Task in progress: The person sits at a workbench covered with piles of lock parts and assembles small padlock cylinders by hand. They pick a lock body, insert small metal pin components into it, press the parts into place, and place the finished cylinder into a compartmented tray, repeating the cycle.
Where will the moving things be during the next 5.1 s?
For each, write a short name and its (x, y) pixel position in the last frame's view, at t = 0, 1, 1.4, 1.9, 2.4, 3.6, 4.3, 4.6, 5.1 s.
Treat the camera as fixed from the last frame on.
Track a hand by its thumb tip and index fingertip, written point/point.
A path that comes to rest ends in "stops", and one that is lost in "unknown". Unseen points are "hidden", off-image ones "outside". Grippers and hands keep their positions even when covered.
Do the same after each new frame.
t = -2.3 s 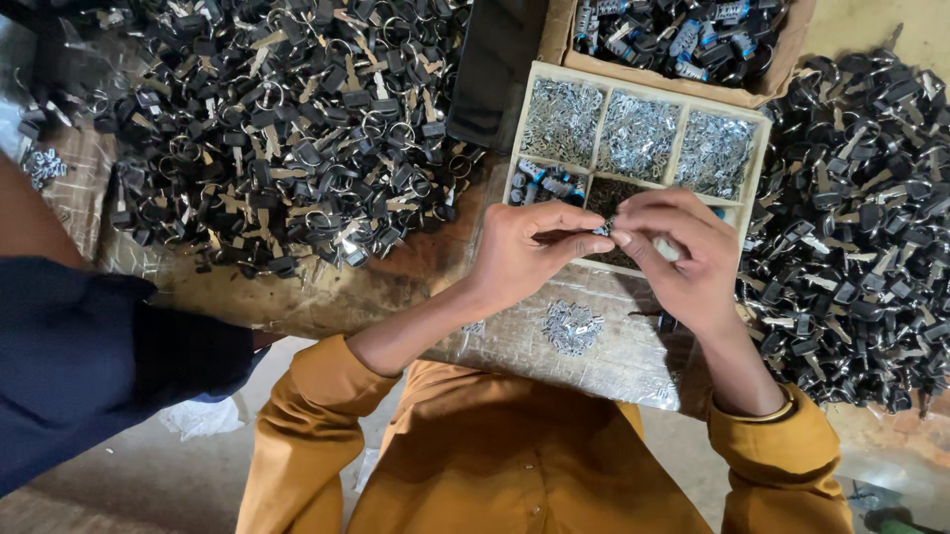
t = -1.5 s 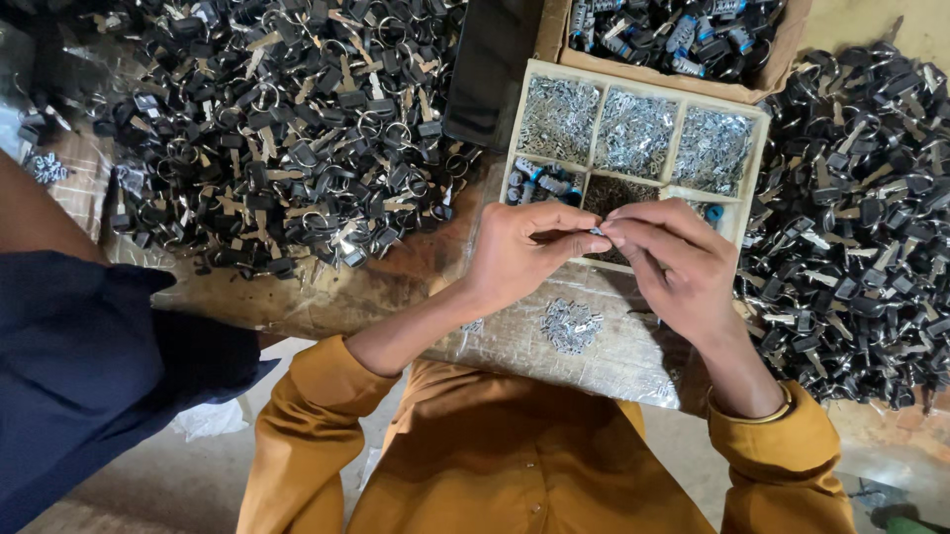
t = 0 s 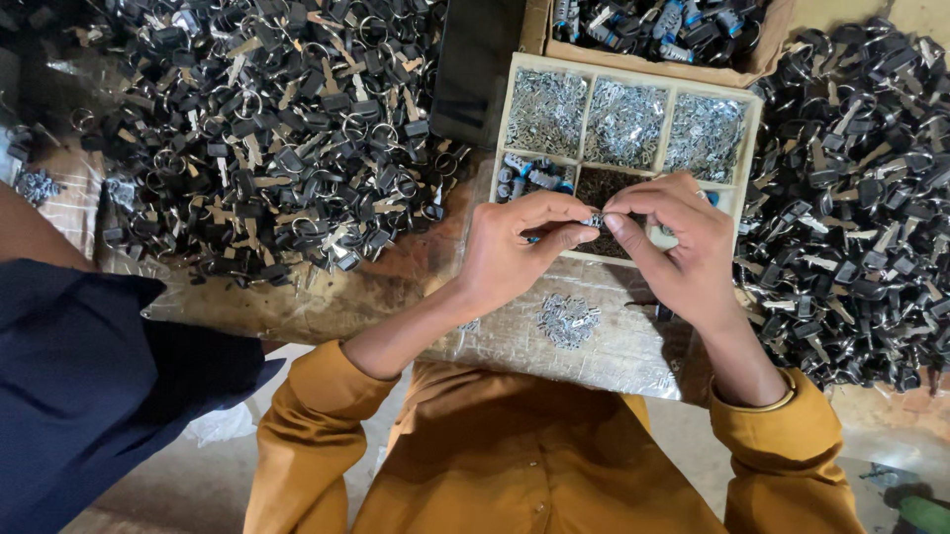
silver lock cylinder with blue end: (594, 220) (600, 223) (603, 219) (601, 218) (602, 224) (586, 220) (538, 363) (536, 363) (544, 359)
left hand: (588, 229)/(586, 210) (587, 231)/(585, 217) (586, 229)/(583, 215) (585, 229)/(580, 219) (585, 234)/(584, 220) (567, 233)/(564, 217) (527, 374)/(526, 355) (526, 377)/(524, 358) (535, 373)/(530, 356)
right hand: (610, 220)/(612, 207) (616, 217)/(612, 203) (616, 220)/(605, 202) (631, 202)/(635, 194) (617, 219)/(614, 209) (675, 358)/(695, 354) (616, 400)/(655, 360) (615, 402)/(614, 394) (565, 378)/(574, 368)

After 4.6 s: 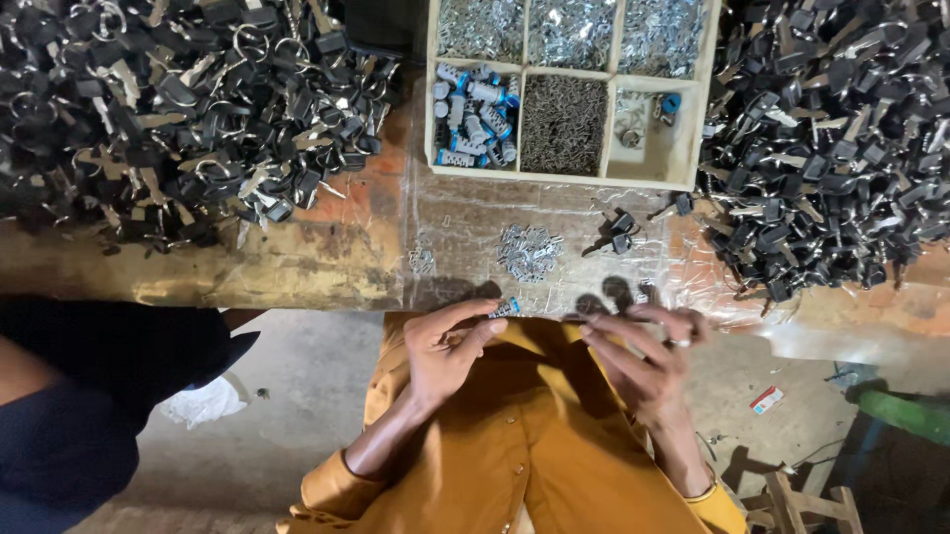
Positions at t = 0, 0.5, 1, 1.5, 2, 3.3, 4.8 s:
silver lock cylinder with blue end: (505, 309) (512, 304) (489, 301) (459, 295) (517, 303) (506, 305) (434, 293)
left hand: (495, 324)/(491, 305) (505, 319)/(497, 303) (480, 317)/(474, 299) (451, 309)/(445, 296) (506, 317)/(502, 299) (496, 323)/(492, 306) (433, 313)/(422, 295)
right hand: (587, 339)/(585, 331) (534, 320)/(542, 309) (509, 309)/(492, 280) (500, 326)/(490, 304) (547, 313)/(540, 304) (535, 319)/(536, 298) (491, 319)/(487, 301)

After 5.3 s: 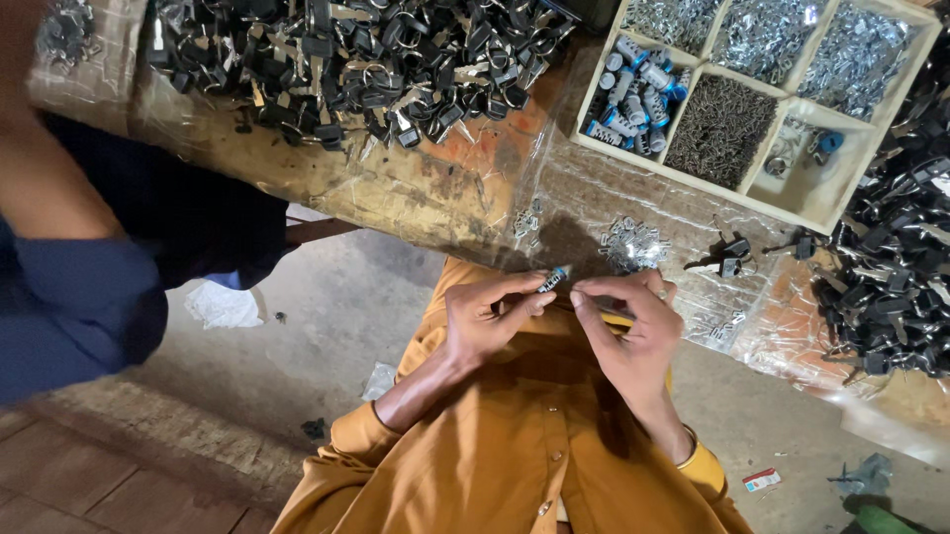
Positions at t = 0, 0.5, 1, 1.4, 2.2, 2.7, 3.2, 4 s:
silver lock cylinder with blue end: (552, 280) (544, 280) (559, 283) (586, 291) (567, 285) (580, 287) (581, 314) (578, 314)
black-headed keys on a ring: (729, 257) (729, 257) (729, 257) (729, 257) (729, 257) (729, 257) (729, 257) (736, 275)
left hand: (544, 299)/(538, 278) (525, 298)/(525, 280) (546, 298)/(547, 280) (569, 306)/(572, 290) (553, 300)/(553, 281) (559, 304)/(564, 287) (573, 321)/(575, 304) (571, 313)/(521, 299)
right hand: (577, 298)/(588, 287) (550, 298)/(559, 283) (588, 298)/(591, 287) (594, 308)/(614, 291) (597, 312)/(602, 303) (582, 306)/(601, 307) (592, 332)/(596, 302) (724, 295)/(749, 278)

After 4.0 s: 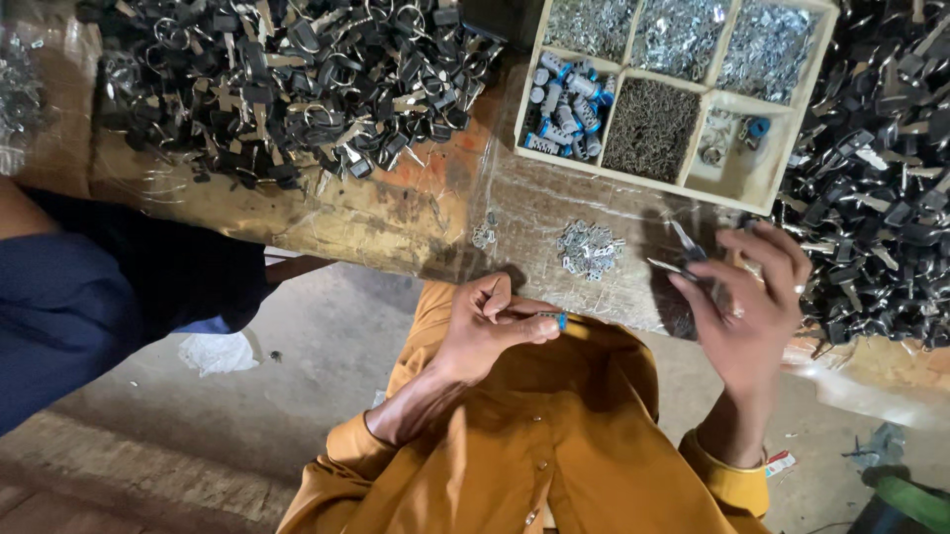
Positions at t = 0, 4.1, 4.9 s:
black-headed keys on a ring: hidden (851, 249) (683, 229)
right hand: (686, 283)/(704, 264) (816, 220)/(836, 207) (681, 252)/(710, 233)

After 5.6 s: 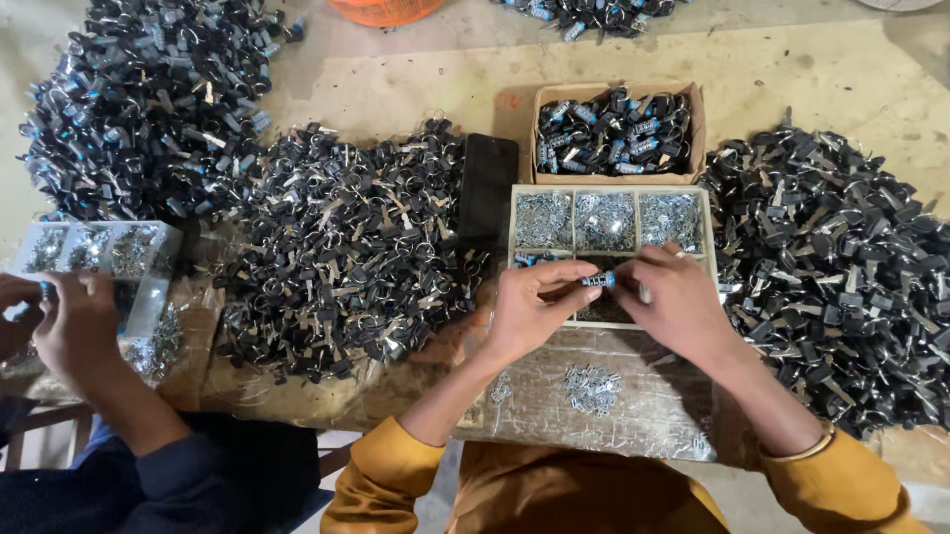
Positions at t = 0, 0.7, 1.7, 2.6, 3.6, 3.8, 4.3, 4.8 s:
silver lock cylinder with blue end: (597, 279) (602, 293) (608, 297) (603, 306) (612, 298) (610, 298) (602, 305) (609, 297)
left hand: (592, 292)/(594, 270) (596, 308)/(592, 287) stops

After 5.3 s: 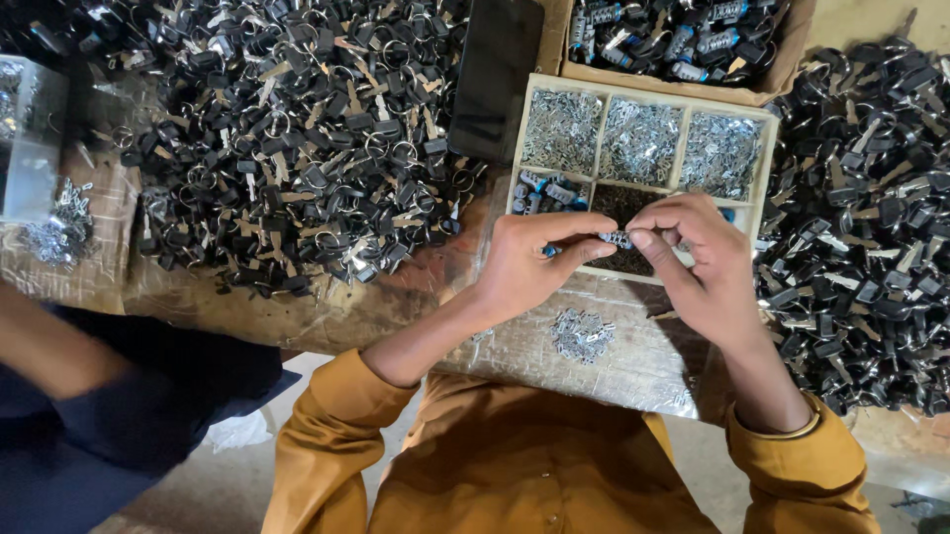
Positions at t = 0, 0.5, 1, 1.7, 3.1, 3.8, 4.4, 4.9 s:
silver lock cylinder with blue end: (616, 239) (616, 239) (615, 240) (611, 239) (624, 234) (556, 337) (560, 386) (565, 380)
left hand: (604, 248)/(609, 224) (604, 251)/(606, 230) (606, 253)/(605, 234) (604, 253)/(603, 236) (608, 246)/(605, 231) (544, 344)/(536, 326) (551, 398)/(550, 378) (557, 395)/(553, 377)
right hand: (638, 235)/(639, 226) (632, 235)/(636, 226) (629, 239)/(632, 229) (626, 244)/(627, 230) (695, 323)/(699, 302) (598, 402)/(619, 370) (603, 410)/(607, 391) (618, 395)/(616, 381)

